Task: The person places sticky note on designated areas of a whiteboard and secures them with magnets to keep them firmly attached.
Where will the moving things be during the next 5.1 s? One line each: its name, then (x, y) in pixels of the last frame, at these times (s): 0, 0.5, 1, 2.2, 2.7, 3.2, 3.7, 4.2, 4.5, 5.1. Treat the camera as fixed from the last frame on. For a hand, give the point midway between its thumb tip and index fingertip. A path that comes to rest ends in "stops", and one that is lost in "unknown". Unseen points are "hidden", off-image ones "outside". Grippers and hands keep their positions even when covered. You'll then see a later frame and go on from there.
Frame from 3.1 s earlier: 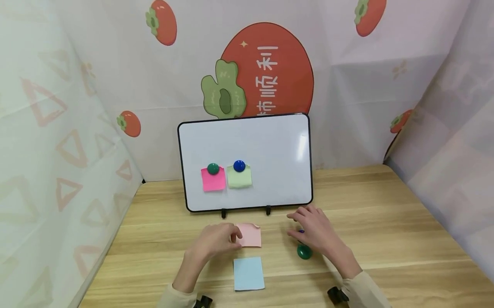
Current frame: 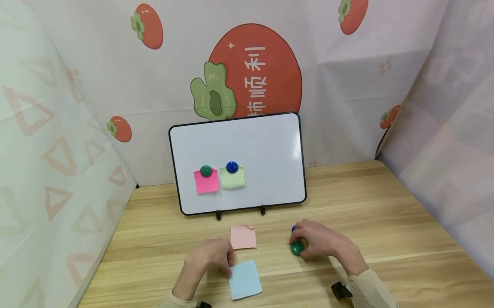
light blue sticky note: (245, 280) (242, 284) (242, 281) (254, 256) (260, 244) (262, 229) (263, 213) (265, 199) (264, 191) (262, 177)
left hand: (228, 275) (228, 272) (232, 269) (244, 244) (250, 234) (251, 220) (252, 206) (253, 192) (253, 184) (252, 171)

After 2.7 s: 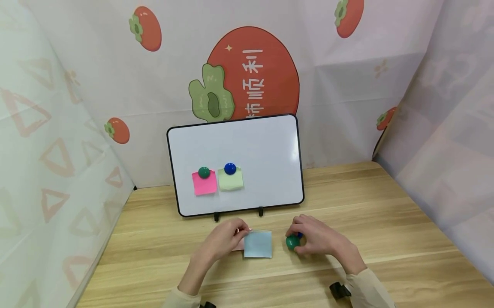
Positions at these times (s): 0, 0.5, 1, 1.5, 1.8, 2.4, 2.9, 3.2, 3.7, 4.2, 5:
light blue sticky note: (258, 245) (260, 230) (261, 214) (263, 200) (262, 192) (260, 178) stops
round green magnet: (293, 242) (294, 243) (293, 243) (293, 243) (293, 242) (293, 243) (293, 242) (289, 238) (282, 221) (275, 206) (263, 178)
left hand: (248, 235) (249, 221) (250, 207) (251, 193) (251, 185) (250, 172) (249, 169) stops
right hand: (292, 246) (292, 246) (293, 246) (292, 247) (292, 246) (293, 246) (292, 246) (288, 241) (282, 225) (275, 209) (263, 180)

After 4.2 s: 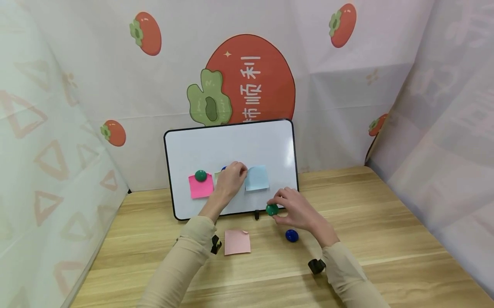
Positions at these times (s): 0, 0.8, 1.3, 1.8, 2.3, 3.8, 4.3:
round green magnet: (272, 209) (260, 181) (256, 171) stops
left hand: (246, 171) (247, 171) (247, 170) (247, 170) (246, 170) (239, 199) (236, 210)
right hand: (271, 211) (260, 183) (255, 172) (254, 169) (254, 169) (265, 196) (269, 206)

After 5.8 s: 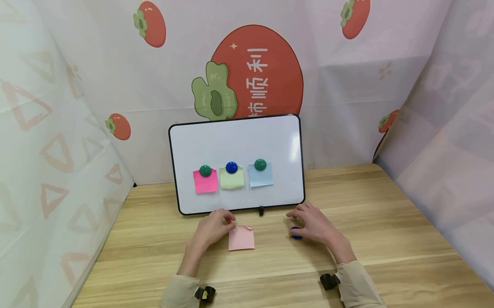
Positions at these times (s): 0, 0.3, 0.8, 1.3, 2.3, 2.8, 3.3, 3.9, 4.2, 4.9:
pale pink sticky note: (242, 238) (242, 238) (243, 238) (242, 238) (247, 238) (252, 235) (259, 224) (271, 212) (276, 203) (280, 192)
left hand: (235, 225) (234, 228) (233, 231) (233, 232) (237, 230) (243, 226) (251, 215) (262, 203) (267, 194) (274, 183)
right hand: (289, 226) (289, 231) (293, 234) stops

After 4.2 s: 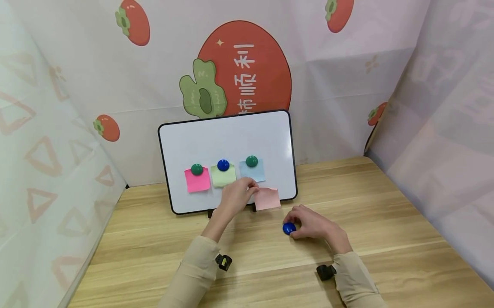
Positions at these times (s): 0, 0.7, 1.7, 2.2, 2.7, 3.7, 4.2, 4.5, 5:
pale pink sticky note: (267, 199) (271, 188) (279, 173) (281, 168) stops
round blue magnet: (289, 228) (290, 228) (290, 228) (290, 228) (290, 229) (287, 203) (283, 178) (284, 166) (280, 159)
left hand: (259, 191) (265, 180) (273, 164) (275, 159) stops
right hand: (288, 232) (288, 232) (289, 231) (289, 232) (289, 232) (286, 206) (283, 180) (283, 167) (280, 160)

